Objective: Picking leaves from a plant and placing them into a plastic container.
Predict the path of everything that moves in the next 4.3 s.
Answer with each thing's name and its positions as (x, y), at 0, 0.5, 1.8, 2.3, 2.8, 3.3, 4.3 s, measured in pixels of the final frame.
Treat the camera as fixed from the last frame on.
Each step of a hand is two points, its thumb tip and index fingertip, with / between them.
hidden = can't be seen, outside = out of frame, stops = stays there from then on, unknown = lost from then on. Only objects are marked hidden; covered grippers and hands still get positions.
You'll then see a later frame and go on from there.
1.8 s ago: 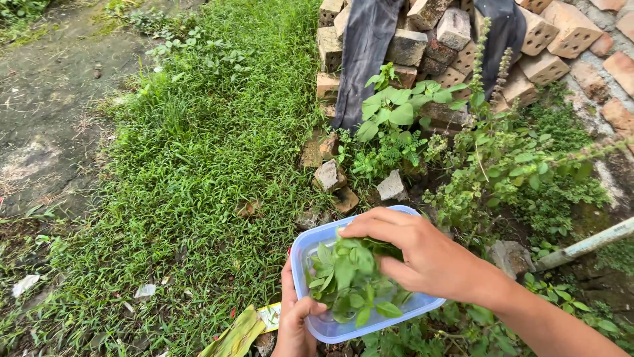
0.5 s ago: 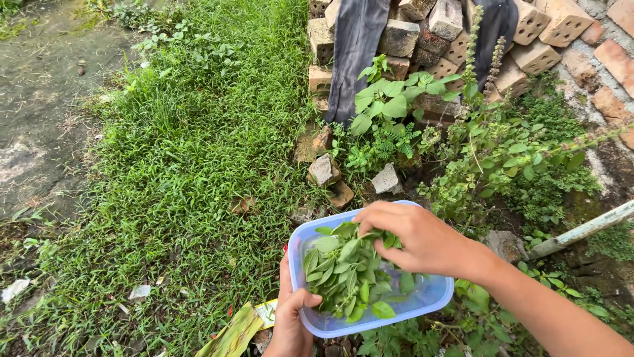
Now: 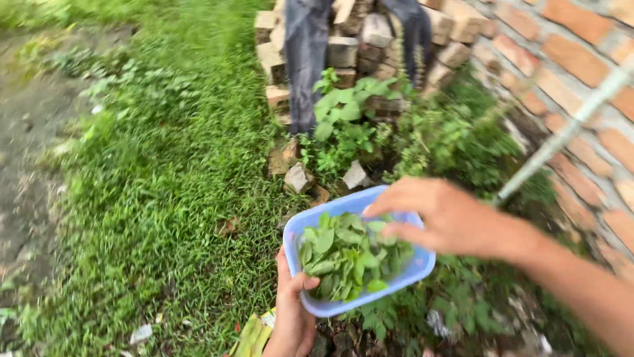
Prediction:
translucent blue plastic container: (357, 252) (404, 244) outside outside outside outside (411, 323)
bunch of picked green leaves: (349, 256) (400, 254) outside outside outside outside (408, 327)
left hand: (312, 286)/(298, 234) (362, 291)/(334, 232) outside outside outside outside outside/(345, 290)
right hand: (387, 229)/(370, 213) (520, 241)/(498, 225) outside outside outside outside (527, 269)/(521, 263)

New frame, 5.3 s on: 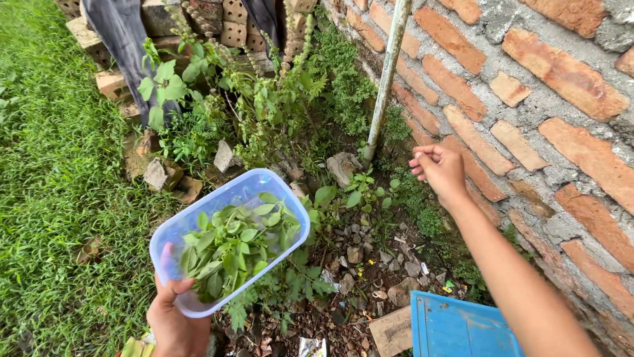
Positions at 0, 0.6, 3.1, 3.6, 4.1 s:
translucent blue plastic container: (230, 242) (260, 220) hidden (241, 254) (236, 252)
bunch of picked green leaves: (234, 246) (261, 227) hidden (248, 256) (245, 254)
left hand: (190, 289)/(174, 242) (229, 264)/(199, 225) unknown
right hand: (421, 159)/(414, 149) (353, 197)/(349, 187) (370, 170)/(366, 158) (364, 167)/(364, 153) (402, 156)/(395, 152)

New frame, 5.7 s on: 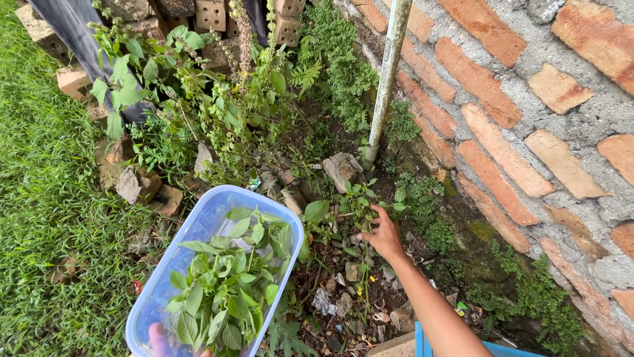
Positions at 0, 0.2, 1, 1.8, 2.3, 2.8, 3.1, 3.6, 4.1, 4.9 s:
translucent blue plastic container: hidden (221, 279) (222, 279) (224, 280) (229, 279) (234, 281) (238, 281) (269, 269) (258, 273) (260, 276)
bunch of picked green leaves: hidden (232, 282) (232, 281) (234, 282) (237, 281) (242, 284) (245, 282) (271, 272) (262, 275) (266, 277)
right hand: (359, 233)/(376, 209) (360, 233)/(377, 209) (367, 191)/(361, 186) (376, 188)/(367, 192) (354, 190)/(358, 189) (356, 198)/(362, 198) (350, 176)/(355, 177) (294, 235)/(264, 212) (368, 173)/(363, 170) (384, 214)/(382, 217)

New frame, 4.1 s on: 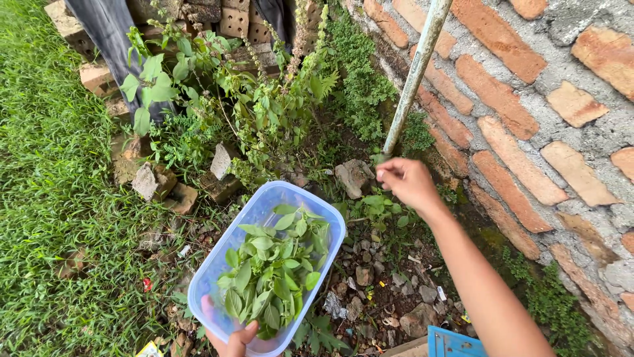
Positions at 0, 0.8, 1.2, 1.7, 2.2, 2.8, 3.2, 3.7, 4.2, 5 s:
translucent blue plastic container: (267, 269) (269, 271) (276, 270) (270, 270) (259, 277) (274, 270) (282, 267) (278, 264) (277, 267) (310, 273)
bunch of picked green leaves: (271, 271) (274, 273) (281, 271) (275, 271) (264, 279) (277, 273) (286, 270) (283, 268) (282, 270) (311, 275)
left hand: (249, 332)/(209, 291) (250, 338)/(207, 296) (258, 337)/(214, 293) (251, 341)/(205, 298) (245, 348)/(196, 306) (259, 340)/(209, 299) (266, 334)/(220, 292) (262, 331)/(218, 290) (261, 330)/(219, 292) (293, 336)/(247, 291)
right hand: (382, 175)/(377, 171) (392, 217)/(390, 219) (397, 220)/(397, 224) (390, 217)/(388, 218) (393, 217)/(393, 222) (401, 218)/(402, 219) (395, 223)/(400, 223) (395, 229)/(399, 227) (398, 234)/(402, 235) (383, 209)/(382, 208)

